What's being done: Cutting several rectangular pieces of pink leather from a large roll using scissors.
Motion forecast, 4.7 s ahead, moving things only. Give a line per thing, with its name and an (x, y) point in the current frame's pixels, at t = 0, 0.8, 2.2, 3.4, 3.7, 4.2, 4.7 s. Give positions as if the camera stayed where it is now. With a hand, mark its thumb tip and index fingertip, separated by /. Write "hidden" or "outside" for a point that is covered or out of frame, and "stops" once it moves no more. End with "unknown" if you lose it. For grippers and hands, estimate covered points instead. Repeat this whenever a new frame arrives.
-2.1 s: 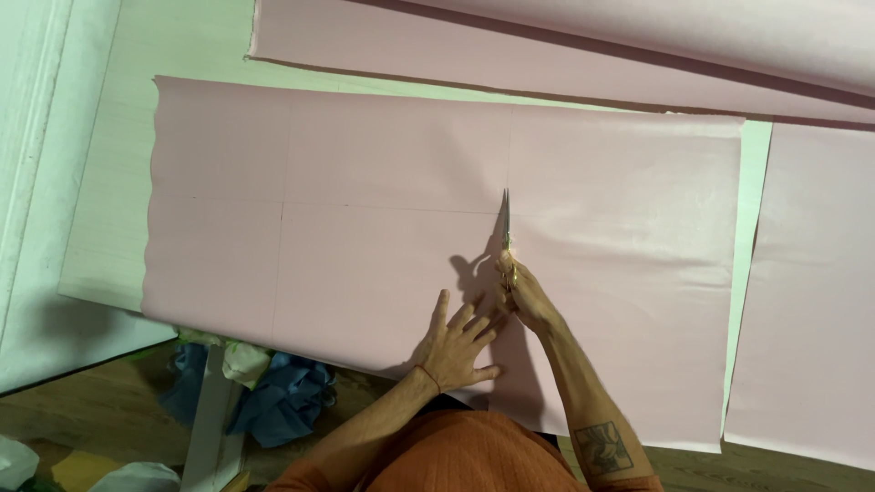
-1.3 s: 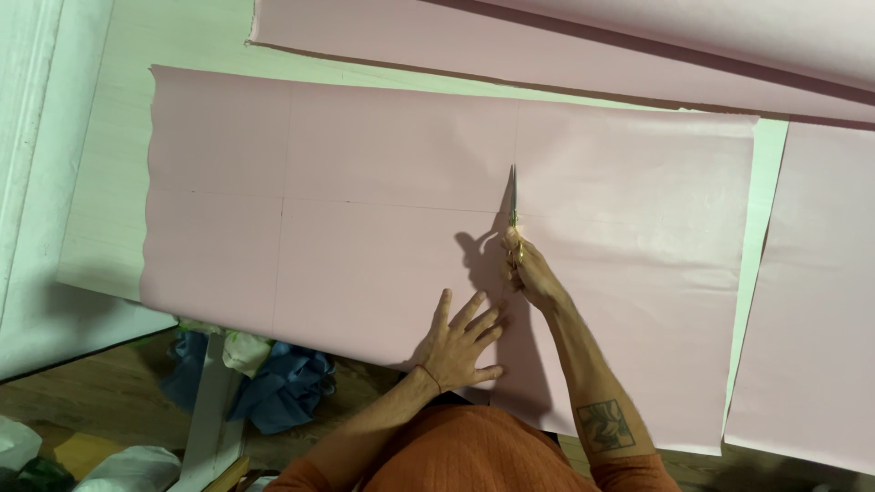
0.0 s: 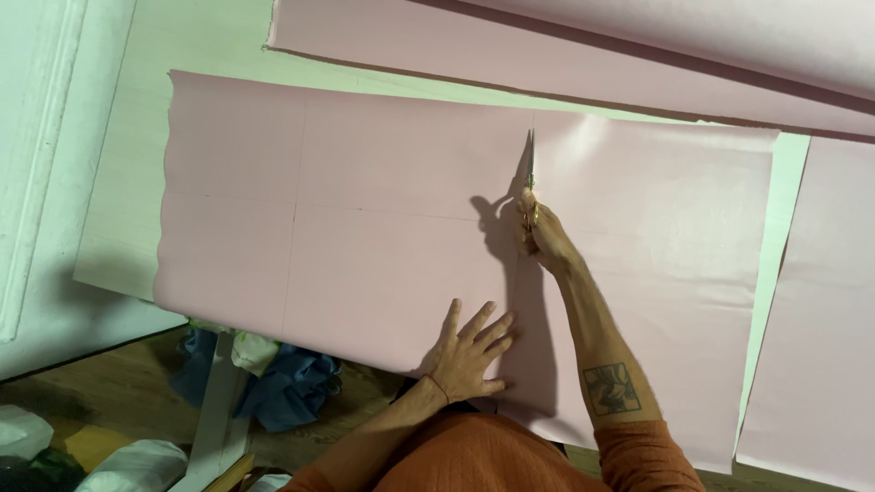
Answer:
gold-handled scissors: (530, 191) (536, 166) (600, 310) (603, 268) (623, 265) (598, 279) (619, 260)
wavy-edged pink leather piece: (454, 253) (459, 254) (330, 220) (367, 206) (356, 204) (295, 113) outside
rectangular pink leather piece: hidden hidden (645, 282) (665, 290) (690, 320) stops
left hand: (508, 389)/(510, 335) (508, 380)/(507, 342) (492, 356)/(498, 294) (365, 354)/(350, 297) (299, 327)/(312, 315) outside unknown
right hand: (530, 190)/(521, 217) (535, 164)/(529, 195) (580, 319)/(610, 305) (574, 277)/(578, 284) (592, 272)/(593, 279) (573, 284)/(575, 288) (619, 263)/(598, 262)

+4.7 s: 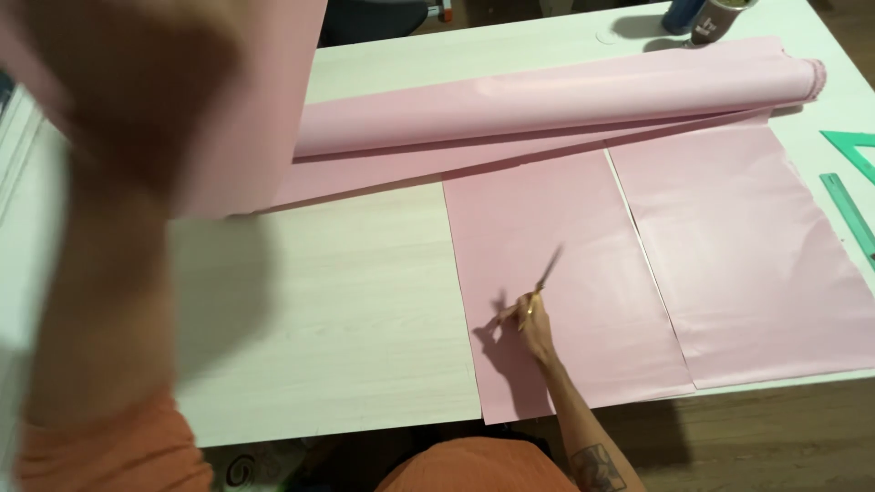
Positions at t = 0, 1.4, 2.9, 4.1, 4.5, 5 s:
gold-handled scissors: (536, 290) (640, 286) (419, 404) (419, 409) (417, 406) (416, 398)
wavy-edged pink leather piece: (253, 102) (380, 246) (388, 264) (393, 272) stops
left hand: (261, 23)/outside (405, 368)/(380, 347) (400, 377)/(397, 375) (399, 382)/(397, 379) (400, 384)/(398, 382) (401, 390)/(399, 387)
right hand: (535, 291)/(524, 298) (605, 323)/(578, 341) (419, 422)/(433, 445) (414, 429)/(418, 442) (412, 425)/(417, 442) (414, 417)/(427, 438)

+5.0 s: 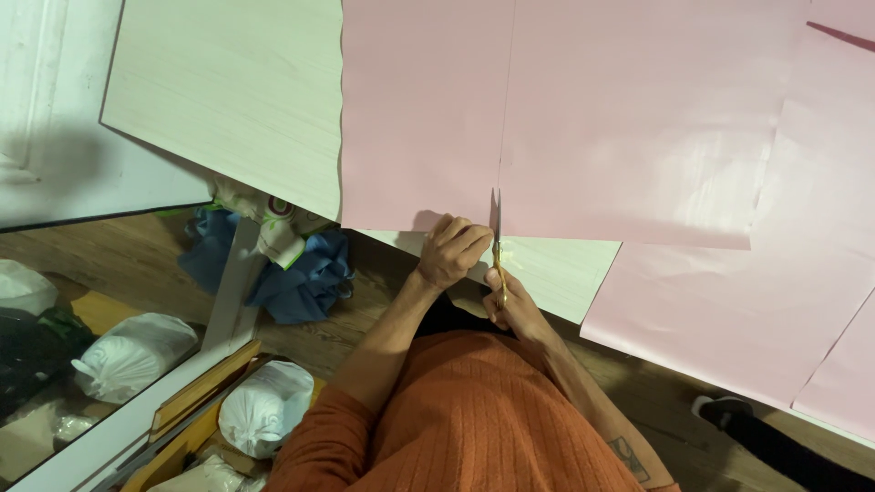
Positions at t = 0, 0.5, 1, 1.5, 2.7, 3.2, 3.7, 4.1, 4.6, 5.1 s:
gold-handled scissors: (498, 250) (498, 246) (500, 243) (500, 238) (504, 225) (503, 219) (504, 212) (507, 200) (502, 177) (502, 153)
wavy-edged pink leather piece: (550, 96) (552, 92) (555, 91) (556, 88) (560, 91) (560, 93) (563, 94) (561, 90) (551, 77) (549, 62)
left hand: (491, 238)/(488, 233) (492, 244)/(488, 237) (492, 249)/(483, 247) (490, 256)/(484, 253) (499, 286)/(488, 256) (494, 290)/(485, 271) (495, 294)/(480, 279) stops
right hand: (493, 270)/(488, 289) (493, 265)/(487, 284) (497, 261)/(486, 279) (497, 254)/(479, 269) (503, 237)/(492, 265) (502, 229)/(483, 252) (500, 228)/(485, 244) (506, 213)/(491, 228) (501, 187)/(489, 211) (501, 163)/(485, 187)

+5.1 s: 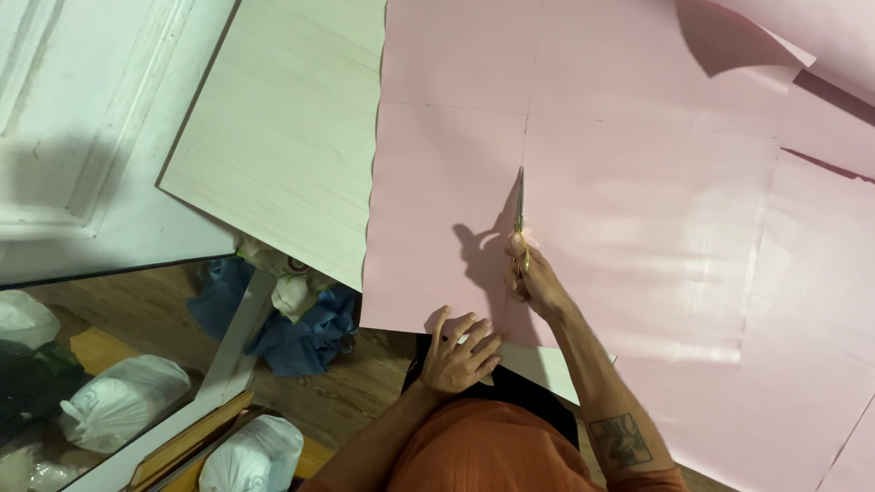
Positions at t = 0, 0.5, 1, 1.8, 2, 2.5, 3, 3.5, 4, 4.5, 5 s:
gold-handled scissors: (521, 227) (524, 203) (528, 177) (507, 219) (508, 212) (513, 195) (512, 178) (512, 153) (507, 155) (508, 144) (507, 135)
wavy-edged pink leather piece: (567, 150) (566, 152) (568, 155) (553, 207) (555, 207) (555, 209) (554, 210) (553, 207) (551, 220) (552, 230) (554, 233)
left hand: (500, 362)/(495, 341) (500, 363)/(499, 339) (500, 366)/(493, 346) (501, 341)/(488, 304) (503, 341)/(489, 304) (504, 344)/(495, 304) (506, 346)/(501, 300) (507, 344)/(507, 292) (506, 356)/(505, 305) (508, 367)/(508, 313) (511, 372)/(510, 317)
right hand: (520, 236)/(502, 255) (522, 209)/(505, 234) (525, 180)/(509, 208) (507, 226)/(494, 245) (509, 218)/(496, 238) (512, 204)/(497, 225) (512, 182)/(498, 209) (510, 158)/(498, 188) (507, 160)/(496, 192) (507, 149)/(495, 179) (504, 139)/(500, 172)

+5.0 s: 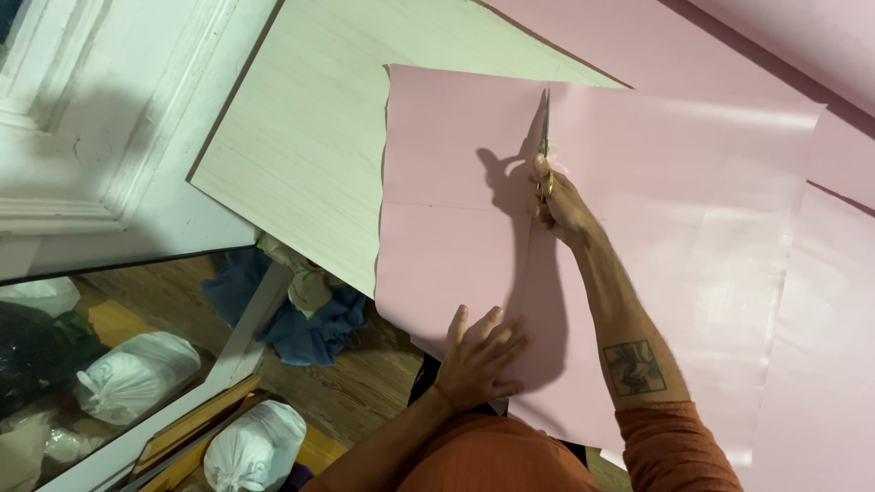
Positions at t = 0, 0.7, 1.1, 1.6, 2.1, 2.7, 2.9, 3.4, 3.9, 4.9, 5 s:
gold-handled scissors: (544, 152) (538, 129) (578, 172) (588, 318) (567, 295) (580, 286) (577, 284) (560, 281) (603, 297) (723, 304) (739, 316)
wavy-edged pink leather piece: (581, 254) (573, 257) (437, 197) (392, 153) (392, 118) (375, 118) (375, 131) (346, 118) (485, 194) (533, 248) (538, 241)
rectangular pink leather piece: hidden hidden (640, 252) (617, 248) (615, 245) (621, 245) (619, 250) (607, 259) (658, 174) stops
left hand: (526, 390)/(529, 335) (521, 393)/(525, 340) (513, 360)/(512, 308) (449, 271)/(455, 217) (437, 222)/(433, 175) (411, 223)/(391, 176) (400, 204)/(385, 169) (361, 175)/(372, 159) (496, 244)/(526, 220) (428, 267)/(444, 255) (413, 250)/(436, 237)
right hand: (542, 156)/(532, 187) (531, 129)/(529, 162) (572, 190)/(557, 206) (568, 325)/(569, 321) (543, 306)/(557, 302) (556, 298)/(566, 288) (554, 297)/(559, 287) (537, 296)/(538, 280) (598, 301)/(571, 289) (671, 305)/(693, 307) (679, 315)/(706, 324)

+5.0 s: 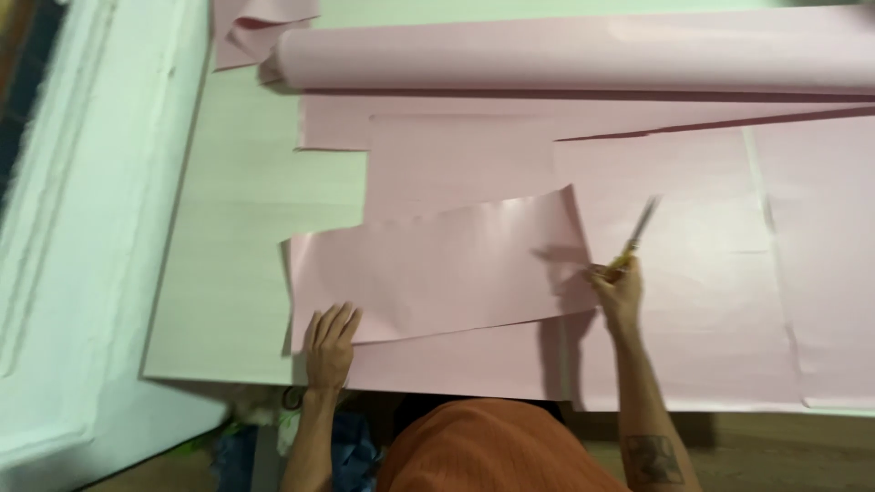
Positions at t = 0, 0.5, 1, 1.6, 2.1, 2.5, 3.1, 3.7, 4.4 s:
gold-handled scissors: (629, 247) (651, 268) (481, 374) (462, 359) (461, 357) (459, 357) (459, 358) (462, 353) (461, 347)
wavy-edged pink leather piece: (437, 273) (455, 269) (421, 263) (417, 260) (415, 257) (416, 258) (416, 260) (416, 262) (414, 268)
left hand: (342, 333)/(354, 312) (354, 316)/(332, 280) (449, 341)/(443, 324) (452, 324)/(451, 324) (451, 324)/(449, 323) (451, 325)/(450, 323) (454, 329)/(452, 325) (453, 331)/(453, 327) (452, 340)/(450, 334)
right hand: (588, 272)/(611, 268) (614, 290)/(631, 292) (496, 380)/(487, 413) (457, 380)/(454, 399) (455, 378)/(455, 396) (453, 377)/(455, 396) (450, 378)/(454, 396) (454, 378)/(457, 393) (455, 371)/(458, 388)

